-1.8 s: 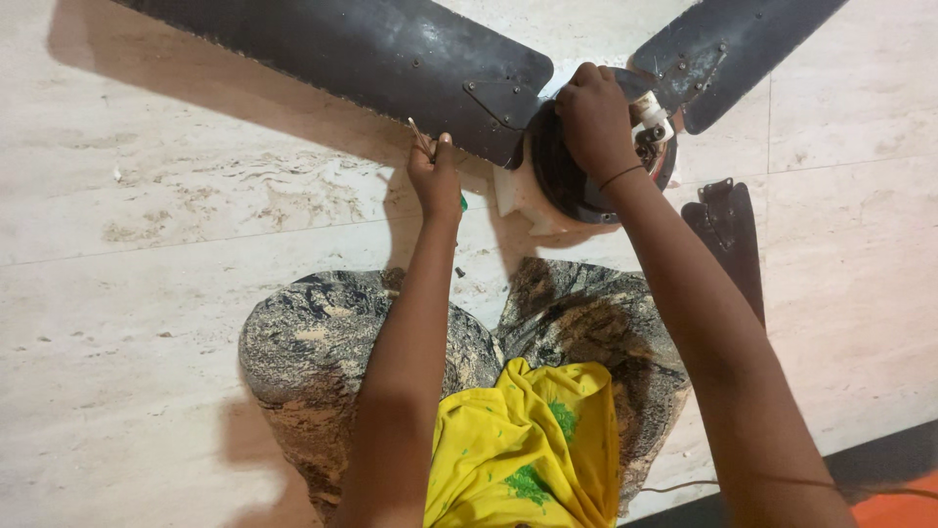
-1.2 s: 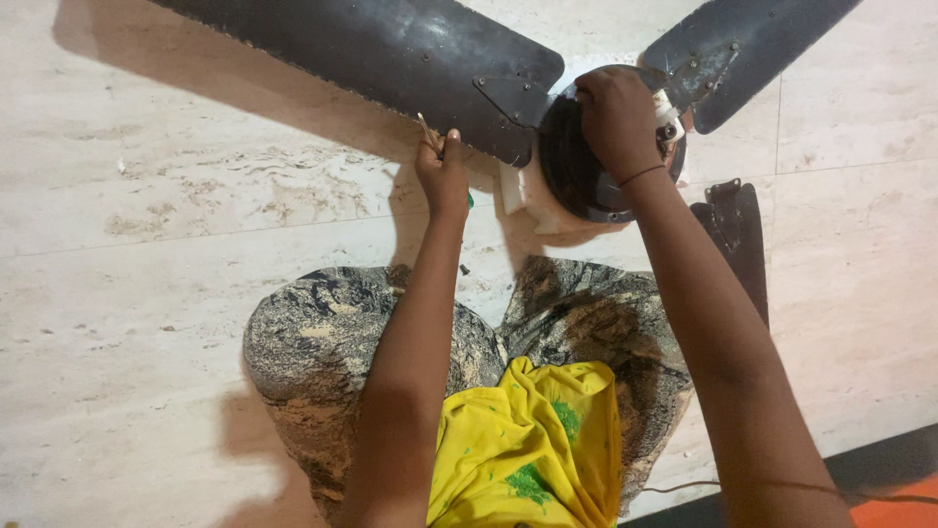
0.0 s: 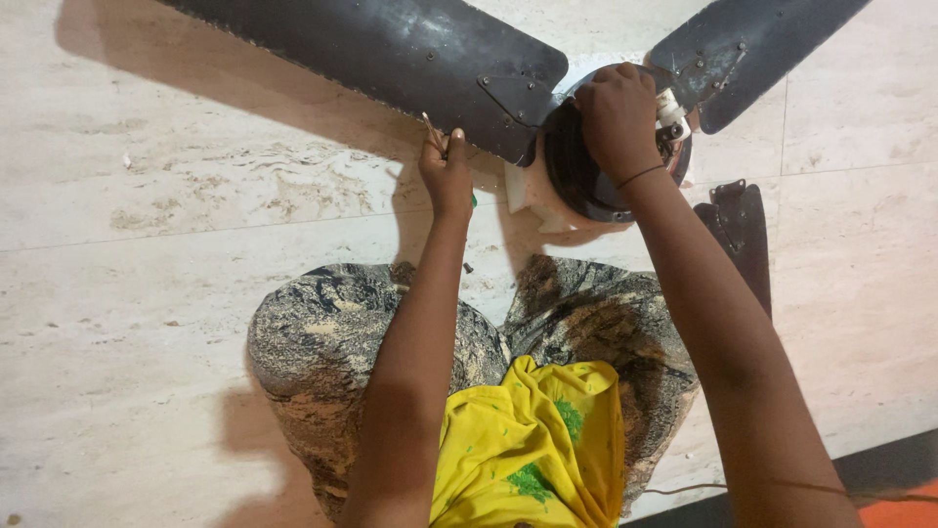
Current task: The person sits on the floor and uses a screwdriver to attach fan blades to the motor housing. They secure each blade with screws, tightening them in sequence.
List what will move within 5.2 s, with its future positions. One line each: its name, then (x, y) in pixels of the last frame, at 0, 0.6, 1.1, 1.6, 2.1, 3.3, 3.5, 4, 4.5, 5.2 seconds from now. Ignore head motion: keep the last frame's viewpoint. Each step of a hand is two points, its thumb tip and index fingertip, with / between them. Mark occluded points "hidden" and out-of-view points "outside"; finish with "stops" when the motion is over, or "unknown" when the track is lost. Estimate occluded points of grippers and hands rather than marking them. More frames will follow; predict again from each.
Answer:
green-handled screwdriver: (447, 157) (450, 157) (451, 156) (451, 158) (451, 159) (445, 161) (446, 160) (442, 160) (436, 172) (452, 208)
dark fan blade: (349, 32) (339, 29) (340, 31) (350, 41) (348, 43) (336, 38) (338, 37) (350, 37) (374, 50) (406, 34)
left hand: (458, 131)/(455, 145) (461, 131)/(459, 145) (461, 131)/(460, 144) (461, 132)/(457, 150) (462, 133)/(458, 151) (455, 134)/(453, 147) (457, 132)/(454, 149) (453, 134)/(447, 149) (445, 141)/(440, 143) (456, 181)/(456, 160)
right hand: (583, 101)/(580, 105) (578, 103)/(582, 107) (567, 102)/(582, 101) (582, 97)/(580, 101) (566, 100)/(577, 98) (560, 97)/(579, 97) (565, 101)/(580, 96) (565, 98)/(583, 101) (545, 261)/(552, 243) (527, 297)/(539, 245)

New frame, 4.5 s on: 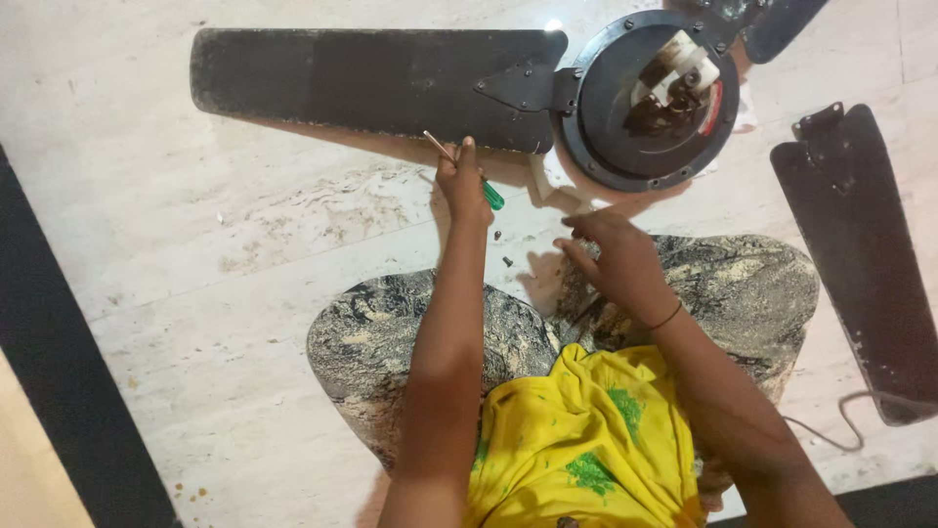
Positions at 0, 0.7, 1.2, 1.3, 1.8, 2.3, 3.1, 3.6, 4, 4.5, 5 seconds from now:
green-handled screwdriver: (467, 173) (486, 204) (645, 198) (689, 151) (683, 41) (668, 44) (661, 35) (663, 34) (657, 34) (666, 40) (653, 31)
dark fan blade: (384, 84) (411, 68) stops
small metal screw: (577, 72) (577, 72) (577, 72) (577, 72) (595, 52) (601, 52) (598, 51) (593, 55) (593, 53) (599, 65) (593, 94)
left hand: (469, 143)/(467, 146) (482, 178)/(481, 158) (546, 265)/(557, 248) (559, 269)/(562, 252) (602, 271)/(585, 237) (604, 279)/(587, 248) (598, 283)/(580, 253) (595, 284)/(577, 255) (592, 287)/(575, 256) (628, 274)/(610, 256) (611, 274)/(593, 256)
right hand: (558, 240)/(568, 221) (550, 280)/(552, 225) (667, 206)/(689, 162) (714, 154)/(742, 114) (698, 34)/outside (678, 32)/outside (665, 25)/outside (666, 23)/outside (659, 24)/outside (654, 36)/outside (651, 39)/(668, 3)

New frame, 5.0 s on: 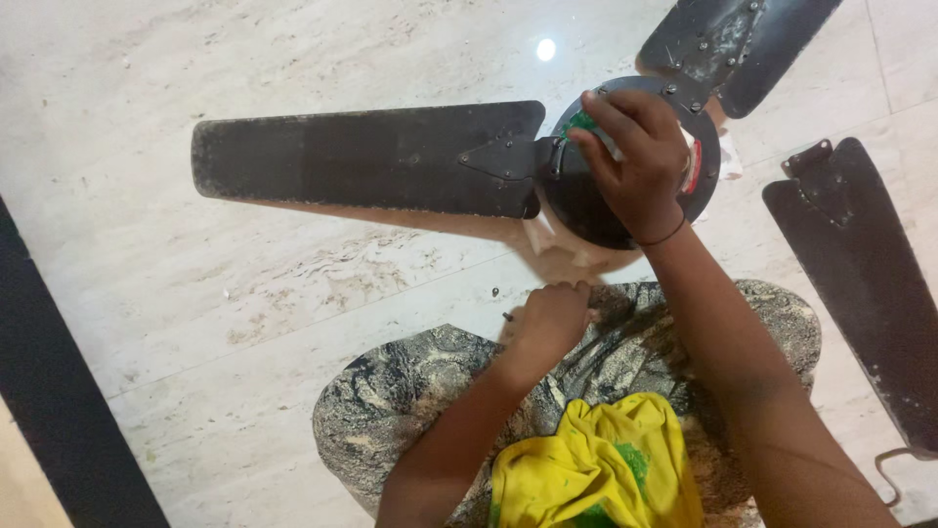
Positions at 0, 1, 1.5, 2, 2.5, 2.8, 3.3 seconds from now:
green-handled screwdriver: (576, 125) (570, 118) (564, 114) (559, 124) stops
dark fan blade: (372, 158) (372, 158) (372, 158) (372, 158) (372, 158) (372, 158) (353, 146)
small metal screw: (560, 141) (547, 130) stops
right hand: (577, 130)/(586, 100) (572, 125)/(583, 89) (591, 129)/(577, 104) (567, 126)/(568, 109) (567, 142)/(549, 111) (564, 138)/(567, 107) (571, 137)/(565, 100)

